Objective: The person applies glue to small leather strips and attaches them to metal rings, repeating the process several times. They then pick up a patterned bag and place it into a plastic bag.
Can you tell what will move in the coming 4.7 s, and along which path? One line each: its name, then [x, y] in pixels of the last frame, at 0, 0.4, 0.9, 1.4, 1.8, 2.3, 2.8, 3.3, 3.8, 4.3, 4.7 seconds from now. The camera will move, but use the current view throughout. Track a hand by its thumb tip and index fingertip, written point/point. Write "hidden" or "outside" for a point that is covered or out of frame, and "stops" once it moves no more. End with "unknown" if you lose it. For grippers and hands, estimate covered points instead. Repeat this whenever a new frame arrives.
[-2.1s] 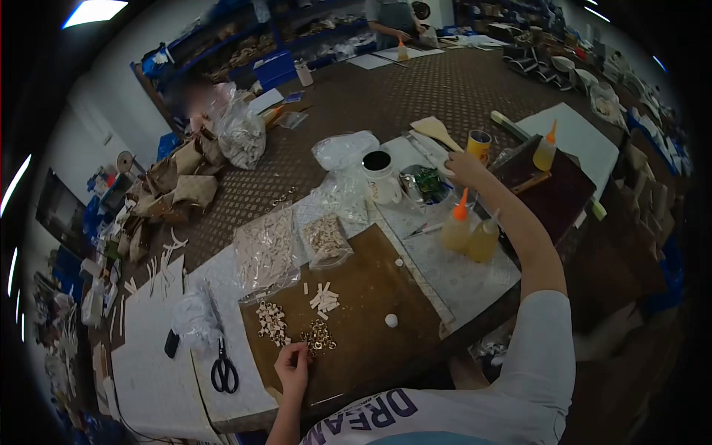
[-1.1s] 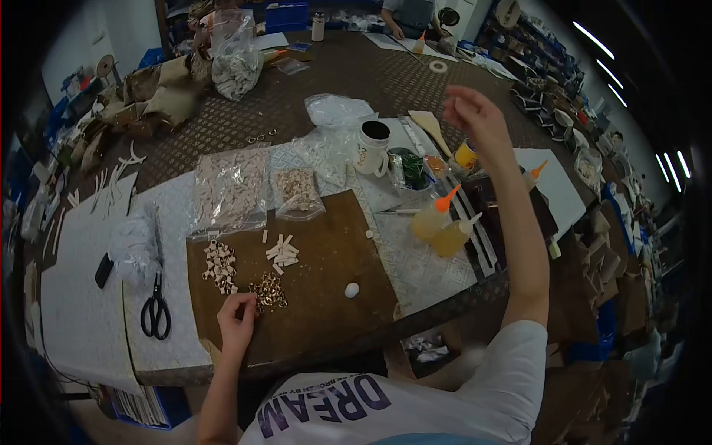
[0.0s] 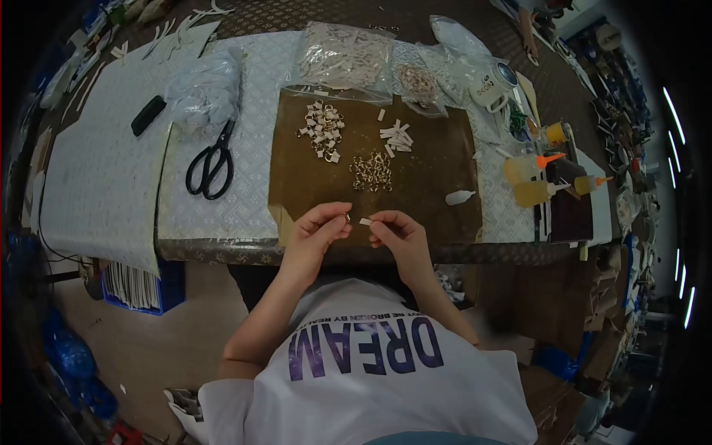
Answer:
small white glue bottle: [458, 197] [458, 197] [458, 197] [458, 197] [458, 197] [456, 195] [416, 235] [411, 239] [423, 228] [440, 209] [456, 186]
small gold metal ring: [348, 218] [354, 221] [374, 229] [383, 228] [388, 220] [382, 215] [378, 221] [378, 228] [379, 221] [375, 218] [353, 214]
small cream leather strip: [366, 221] [362, 224] [369, 228] [383, 229] [388, 220] [382, 215] [378, 223] [378, 229] [381, 220] [375, 218] [353, 214]
left hand: [340, 220]/[344, 207] [345, 217]/[351, 208] [363, 226]/[373, 218] [379, 227]/[381, 218] [382, 221]/[383, 212] [375, 214]/[376, 206] [370, 222]/[371, 211] [370, 229]/[372, 220] [370, 219]/[374, 211] [367, 216]/[369, 208] [346, 213]/[347, 205]
right hand: [376, 224]/[372, 220] [374, 226]/[369, 222] [383, 228]/[380, 225] [389, 232]/[392, 231] [410, 220]/[415, 214] [447, 200]/[454, 186] [411, 247]/[421, 223] [409, 249]/[415, 226] [422, 233]/[423, 217] [438, 217]/[437, 199] [449, 188]/[457, 177]

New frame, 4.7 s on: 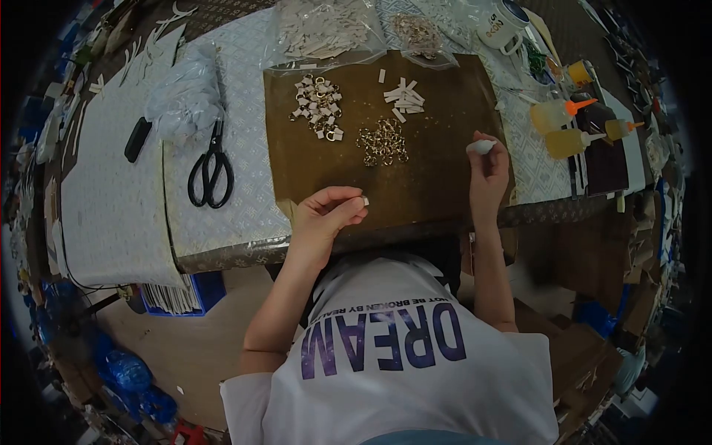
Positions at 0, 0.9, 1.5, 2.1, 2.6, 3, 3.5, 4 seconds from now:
small gold metal ring: [365, 201] hidden hidden [409, 212] [393, 200] [373, 185] [367, 178] hidden
small cream leather strip: [365, 201] [362, 201] [341, 192] [405, 215] [393, 200] [373, 187] [368, 181] hidden
small cream leather strip: hidden [396, 112] [409, 165] [422, 194] [425, 171] [425, 155] [422, 157] [417, 158]
left hand: [356, 201]/[357, 191] [356, 202]/[351, 205] [340, 191]/[324, 202] [401, 214]/[402, 205] [388, 204]/[387, 190] [363, 190]/[365, 179] [359, 183]/[359, 172] [357, 186]/[344, 194]
right hand: [473, 150]/[481, 137] [400, 117]/[408, 114] [417, 168]/[418, 166] [422, 219]/[422, 208] [425, 191]/[423, 185] [423, 171]/[422, 166] [420, 172]/[418, 169] [417, 173]/[416, 168]

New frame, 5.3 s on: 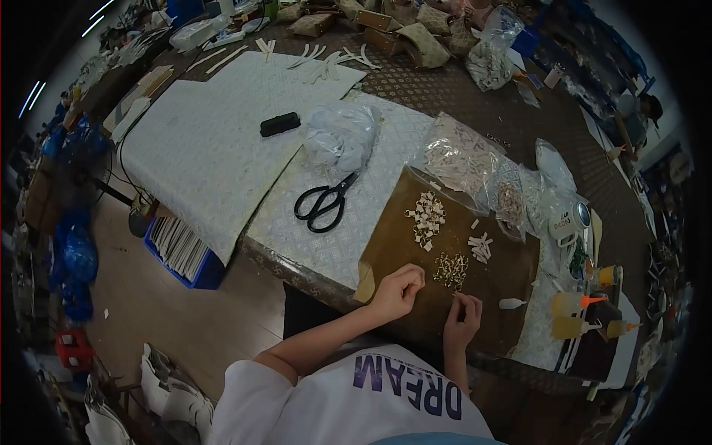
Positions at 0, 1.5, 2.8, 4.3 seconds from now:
left hand: [413, 289]/[409, 290] [414, 287]/[407, 290] [430, 240]/[435, 234] [446, 306]/[456, 303]

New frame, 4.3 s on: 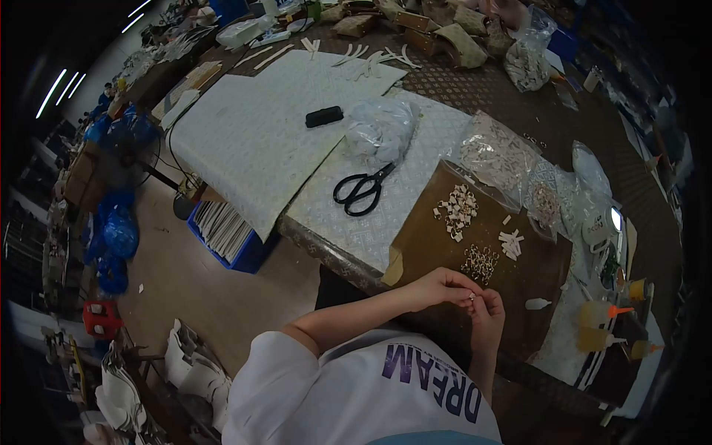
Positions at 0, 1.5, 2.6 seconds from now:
small white glue bottle: [536, 304] [532, 309] [493, 313]
right hand: [478, 296]/[478, 293] [524, 311]/[535, 300] [488, 319]/[501, 302]

